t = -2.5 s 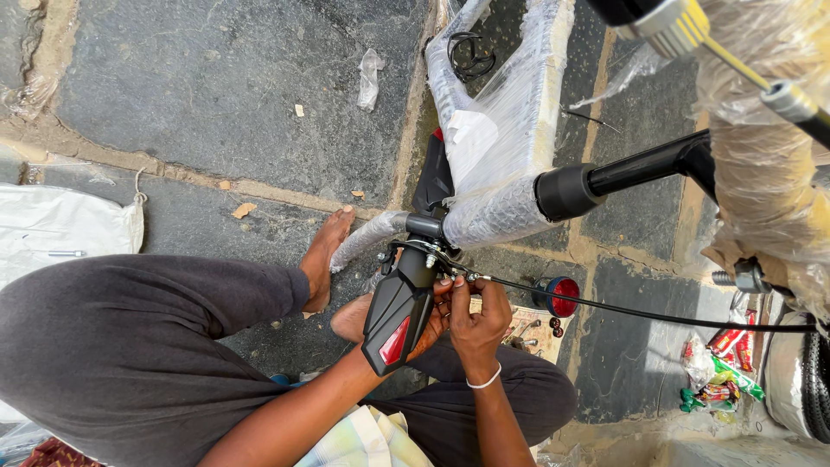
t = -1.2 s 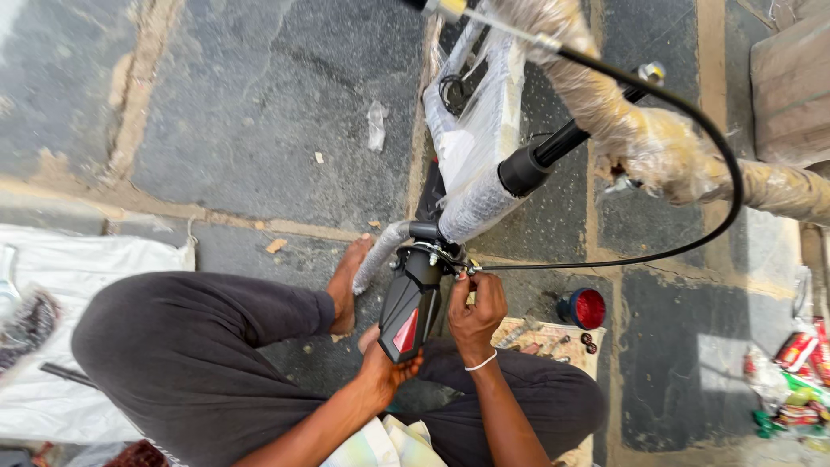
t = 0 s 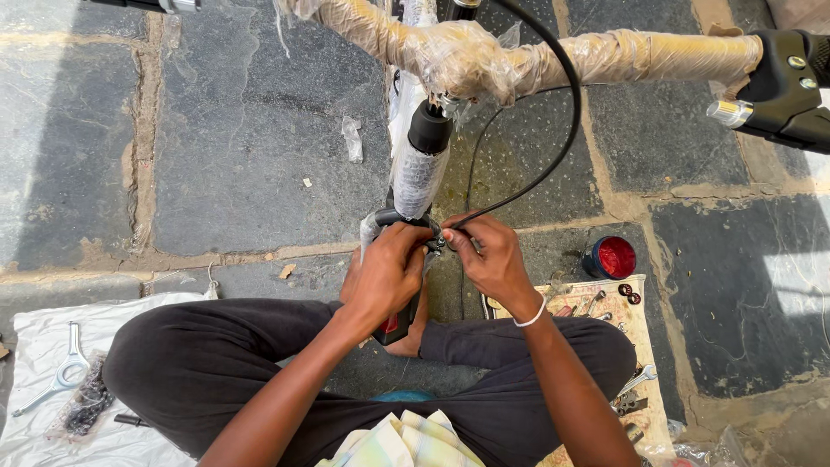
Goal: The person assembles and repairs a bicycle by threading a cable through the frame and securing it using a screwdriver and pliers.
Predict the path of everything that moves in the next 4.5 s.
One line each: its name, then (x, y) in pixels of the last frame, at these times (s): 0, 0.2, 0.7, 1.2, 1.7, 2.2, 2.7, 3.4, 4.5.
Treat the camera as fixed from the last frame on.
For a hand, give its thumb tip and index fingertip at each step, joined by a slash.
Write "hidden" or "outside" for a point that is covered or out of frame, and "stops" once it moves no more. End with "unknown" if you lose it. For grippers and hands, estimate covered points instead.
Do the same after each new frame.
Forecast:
partly wrapped bicycle frame with fork, mudguard and handlebar: (419, 175) (415, 171) (421, 171) (406, 171) (412, 155) (417, 159) (425, 162) (419, 167) (442, 180)
black sheathed brake cable: (575, 88) (559, 81) (463, 86) (343, 61) (340, 49) (333, 60) (338, 64) (289, 41) (427, 70)
left hand: (420, 248)/(426, 236) (427, 245)/(434, 230) (449, 251)/(464, 232) (439, 247)/(449, 234) (442, 247)/(450, 235) (440, 246)/(446, 237) (446, 250)/(467, 234) (436, 224)/(435, 214) (278, 37)/(254, 13)
right hand: (449, 232)/(449, 225) (442, 222)/(449, 218) (442, 265)/(442, 253) (429, 254)/(428, 248) (427, 248)/(428, 240) (430, 249)/(431, 244) (433, 247)/(433, 239) (432, 255)/(436, 255) (442, 258)/(447, 263)

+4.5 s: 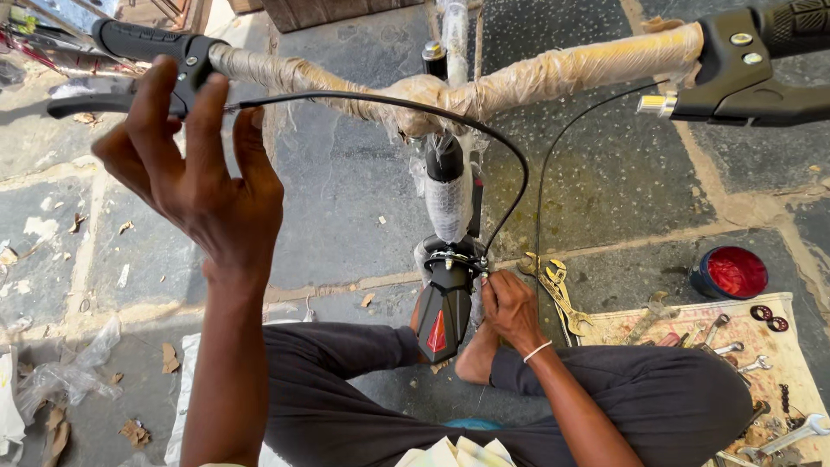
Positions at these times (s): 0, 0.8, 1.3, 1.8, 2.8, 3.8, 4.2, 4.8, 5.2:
partly wrapped bicycle frame with fork, mudguard and handlebar: (447, 205) (447, 205) (447, 205) (447, 205) (404, 241) (428, 210) (438, 224) (435, 232) (432, 235)
black sheathed brake cable: (447, 115) (425, 115) (448, 165) (438, 132) (393, 173) stops
long screwdriver with pink handle: (668, 341) (668, 341) (668, 341) (668, 341) (668, 341) (797, 323) (616, 299) (598, 291) (599, 283)
left hand: (252, 122)/(226, 112) (232, 119)/(235, 96) (398, 145)/(403, 125) (391, 252)/(386, 242) (378, 284)/(401, 287) (413, 278)/(444, 283) (422, 278)/(457, 280) (420, 282)/(450, 284) (414, 290)/(431, 295)
right hand: (486, 286)/(493, 291) (483, 287)/(490, 291) (487, 287)/(493, 291) (489, 293)/(493, 291) (644, 424)/(651, 422) outside (666, 298)/(729, 294) (642, 297)/(706, 290) (642, 288)/(700, 276)

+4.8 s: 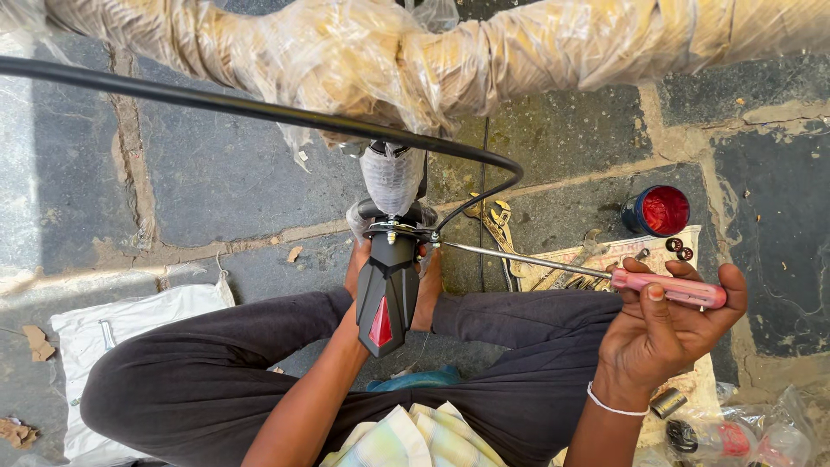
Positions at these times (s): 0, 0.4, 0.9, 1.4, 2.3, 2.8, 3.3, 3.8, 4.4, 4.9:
partly wrapped bicycle frame with fork, mudguard and handlebar: (392, 179) (388, 181) (395, 206) (399, 206) (386, 196) (393, 205) (385, 196) (378, 184) (386, 187) (391, 199)
long screwdriver with pink handle: (607, 275) (605, 258) (583, 227) (588, 214) (581, 240) (592, 225) (584, 238) (586, 312) (583, 209) (566, 147)
left hand: (374, 234)/(411, 234) (368, 244)/(386, 244) (404, 277)/(378, 249) (416, 256)/(396, 246) (381, 247)/(398, 234) (400, 255)/(398, 241) (397, 258)/(411, 240) (411, 254)/(384, 234) (416, 249)/(372, 233) (427, 248)/(377, 241)
right hand: (655, 280)/(723, 271) (647, 261)/(711, 247) (625, 225)/(668, 196) (709, 199)/(667, 180) (728, 246)/(676, 226) (752, 241)/(678, 222) (741, 252)/(673, 219) (813, 411)/(732, 338) (731, 184)/(678, 172) (684, 78)/(627, 78)

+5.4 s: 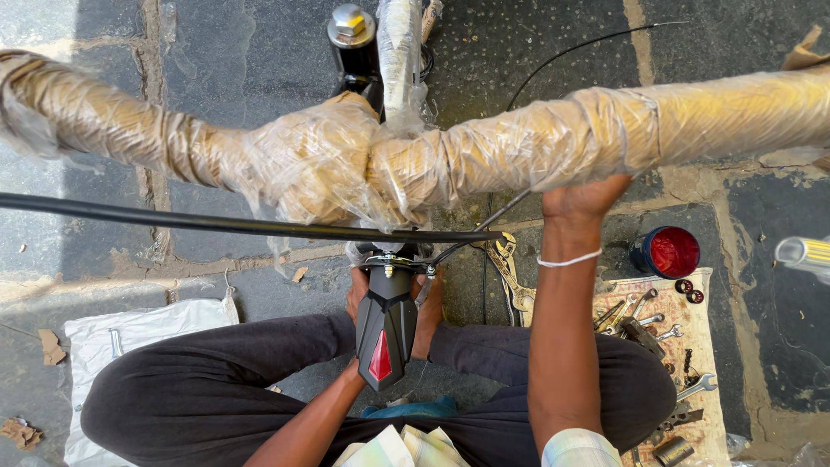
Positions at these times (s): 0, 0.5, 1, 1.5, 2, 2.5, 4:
partly wrapped bicycle frame with fork, mudguard and handlebar: (388, 236) (384, 235) (378, 229) (380, 209) (374, 201) (379, 221) (394, 243)
long screwdriver with pink handle: (516, 200) (561, 243) (559, 267) (559, 323) (527, 270) (530, 285) (615, 303)
left hand: (421, 279)/(376, 275) (419, 277)/(373, 272) (414, 268)/(375, 270) (420, 280)/(378, 271) (419, 274)/(375, 268) (416, 275)/(371, 266) (365, 267)/(411, 271)
right hand: (645, 129)/(606, 100) (710, 226)/(656, 199) (691, 260)/(644, 236) (700, 387)/(656, 340) (663, 262)/(616, 237) (650, 279)/(608, 303) (794, 321)/(720, 312)

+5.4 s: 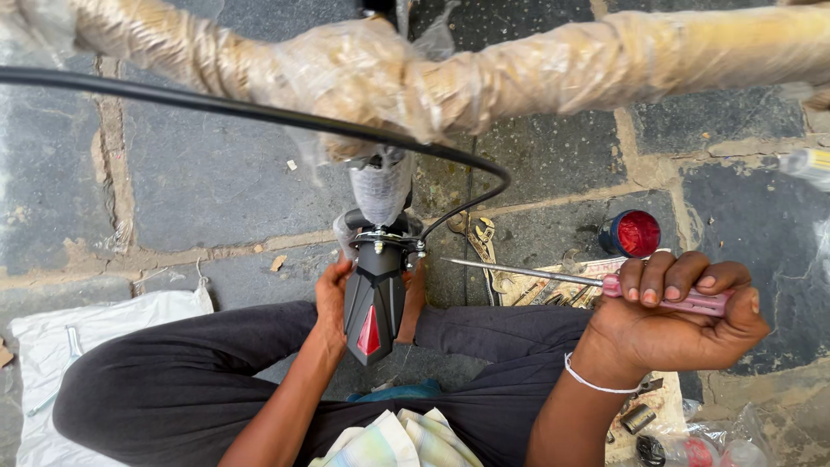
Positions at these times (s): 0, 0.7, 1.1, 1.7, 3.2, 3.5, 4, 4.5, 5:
partly wrapped bicycle frame with fork, mudguard and handlebar: (381, 189) (394, 201) (391, 192) (393, 189) (389, 181) (394, 185) (390, 180) (388, 178) (389, 188)
long screwdriver with pink handle: (597, 283) (595, 280) (588, 278) (561, 247) (554, 270) (551, 273) (556, 278) (606, 235) (552, 307)
left hand: (349, 256)/(390, 250) (372, 241)/(406, 243) (384, 251)/(406, 250) (390, 242)/(400, 241) (370, 243)/(405, 249) (377, 241)/(402, 243) (367, 234)/(408, 245) (361, 230)/(403, 236) (371, 239)/(410, 249)
right hand: (764, 295)/(699, 297) (769, 294)/(697, 296) (759, 295)/(685, 297) (712, 234)/(658, 247) (683, 274)/(632, 287) (689, 274)/(631, 282) (664, 282)/(629, 286) (763, 224)/(739, 213) (709, 363)/(690, 327)

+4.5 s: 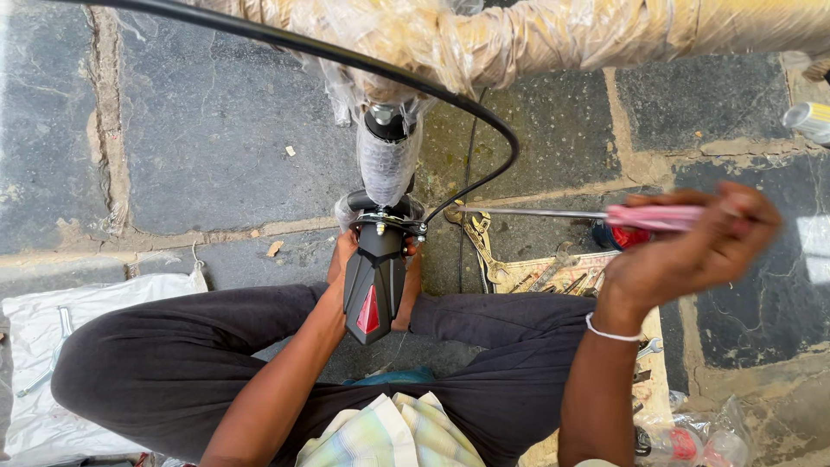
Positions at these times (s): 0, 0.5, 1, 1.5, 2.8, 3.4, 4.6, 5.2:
partly wrapped bicycle frame with fork, mudguard and handlebar: (386, 169) (388, 177) (392, 180) (397, 176) (377, 178) (366, 156) (419, 179) (419, 173)
black sheathed brake cable: (383, 70) (383, 70) (383, 70) (383, 70) (383, 70) (383, 70) (394, 114) (373, 41)
long screwdriver with pink handle: (602, 215) (550, 282) (507, 284) (505, 290) (577, 250) (512, 250) (478, 236) (621, 266)
left hand: (359, 220)/(401, 225) (369, 228)/(408, 238) (368, 227)/(406, 233) (369, 229)/(406, 228) (364, 227)/(401, 235) (360, 225)/(394, 235) (383, 249)/(378, 235) (437, 257)/(432, 235)
right hand: (750, 199)/(727, 192) (701, 327)/(682, 297) (620, 338)/(620, 307) (614, 350)/(621, 321) (723, 260)/(693, 244) (465, 223)/(460, 206) (451, 232)/(452, 225) (533, 144)/(540, 132)

